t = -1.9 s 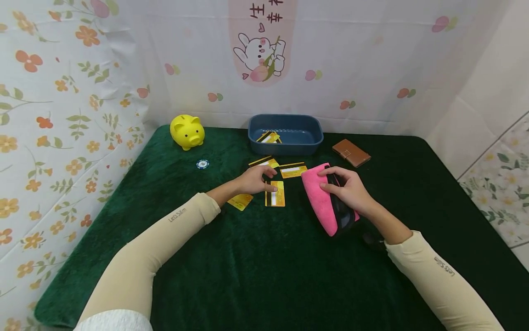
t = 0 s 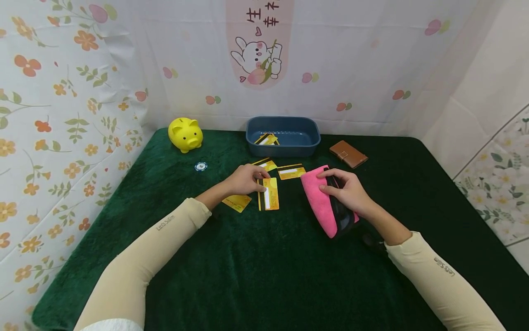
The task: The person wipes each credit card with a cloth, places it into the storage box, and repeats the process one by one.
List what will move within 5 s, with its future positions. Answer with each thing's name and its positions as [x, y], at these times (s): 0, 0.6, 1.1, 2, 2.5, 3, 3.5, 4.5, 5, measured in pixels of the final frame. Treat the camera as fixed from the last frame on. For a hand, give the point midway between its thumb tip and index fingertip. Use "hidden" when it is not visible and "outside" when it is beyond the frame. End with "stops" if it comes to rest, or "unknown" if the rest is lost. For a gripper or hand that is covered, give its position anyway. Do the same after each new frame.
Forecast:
pink and black cloth: [327, 201] [326, 202] [326, 203] [331, 198] [329, 200] [330, 195] [330, 191] [317, 194] [313, 195]
yellow credit card: [268, 194] [278, 187] [288, 183] [293, 182] [293, 179] [297, 172] [298, 173] [292, 177] [289, 180]
left hand: [271, 184] [272, 178] [280, 176] [283, 180] [283, 178] [286, 175] [287, 177] [291, 180] [292, 179]
right hand: [323, 180] [321, 182] [323, 182] [329, 178] [327, 183] [330, 176] [330, 172] [316, 175] [313, 176]

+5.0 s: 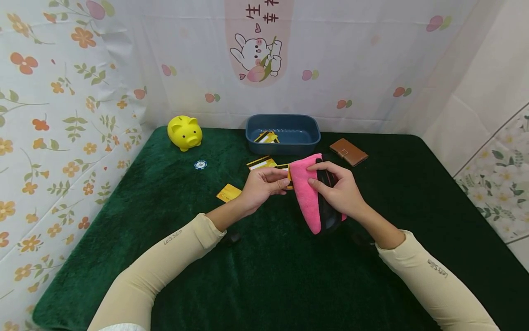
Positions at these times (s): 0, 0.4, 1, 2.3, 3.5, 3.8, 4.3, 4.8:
pink and black cloth: [313, 193] [312, 196] [316, 200] [337, 196] [340, 194] [340, 194] [338, 195] [336, 196]
yellow credit card: [289, 178] [288, 175] [297, 166] [297, 177] [296, 172] [296, 172] [295, 180] [289, 190]
left hand: [292, 178] [291, 173] [289, 170] [284, 175] [283, 169] [283, 171] [283, 175] [283, 176]
right hand: [313, 175] [311, 179] [314, 185] [336, 179] [340, 176] [339, 175] [337, 177] [335, 178]

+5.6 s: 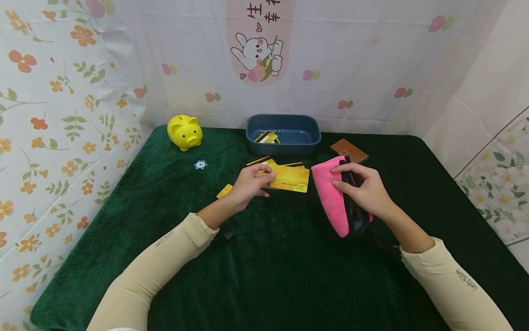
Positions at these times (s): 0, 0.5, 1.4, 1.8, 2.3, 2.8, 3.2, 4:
pink and black cloth: [338, 196] [336, 197] [335, 198] [333, 197] [333, 193] [324, 194] [316, 194] [310, 201]
yellow credit card: [290, 178] [294, 172] [297, 175] [297, 176] [298, 179] [294, 179] [289, 179] [290, 168]
left hand: [278, 173] [282, 172] [287, 181] [288, 181] [287, 181] [288, 182] [288, 182] [287, 176]
right hand: [338, 177] [335, 179] [334, 180] [333, 178] [334, 173] [323, 175] [315, 176] [308, 185]

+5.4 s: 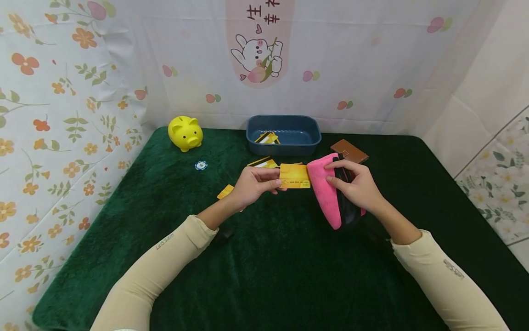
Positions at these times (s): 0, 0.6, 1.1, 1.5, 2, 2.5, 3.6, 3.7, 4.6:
yellow credit card: [296, 176] [294, 168] [289, 160] [288, 154] [286, 138] [276, 130] [281, 139] stops
left hand: [285, 176] [281, 168] [277, 161] [275, 155] [276, 138] [267, 129] [273, 142] [274, 146] [259, 163]

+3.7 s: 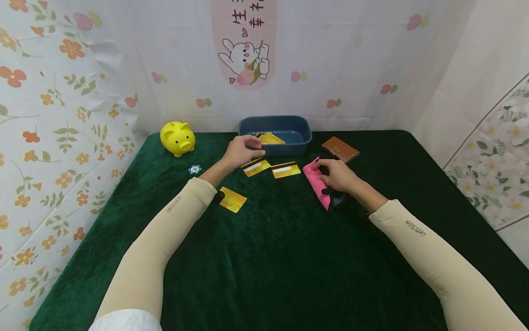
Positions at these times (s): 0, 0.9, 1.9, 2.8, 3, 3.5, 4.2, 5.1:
yellow credit card: [256, 166] [256, 166] [256, 166] [257, 166] [258, 162] [258, 161] [262, 160] [270, 159]
left hand: [265, 147] [252, 164] [251, 168] [252, 167] [253, 163] [254, 162] [257, 160] [263, 158]
right hand: [318, 174] [318, 174] [319, 173] [318, 173] [318, 173] [319, 173] [319, 172] [326, 164]

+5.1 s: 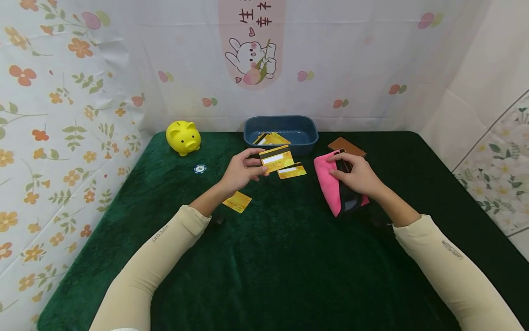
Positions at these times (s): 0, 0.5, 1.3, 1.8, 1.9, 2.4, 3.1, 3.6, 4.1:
pink and black cloth: [335, 184] [332, 185] [327, 187] [327, 185] [325, 184] [321, 181] [311, 183] [301, 187] [306, 193]
yellow credit card: [276, 159] [285, 159] [289, 161] [289, 164] [289, 163] [287, 164] [283, 167] [276, 168] [285, 160]
left hand: [269, 158] [275, 158] [279, 158] [281, 162] [281, 162] [278, 161] [281, 164] [280, 164] [278, 160]
right hand: [332, 165] [332, 161] [326, 165] [326, 161] [325, 161] [320, 161] [309, 163] [299, 169] [303, 175]

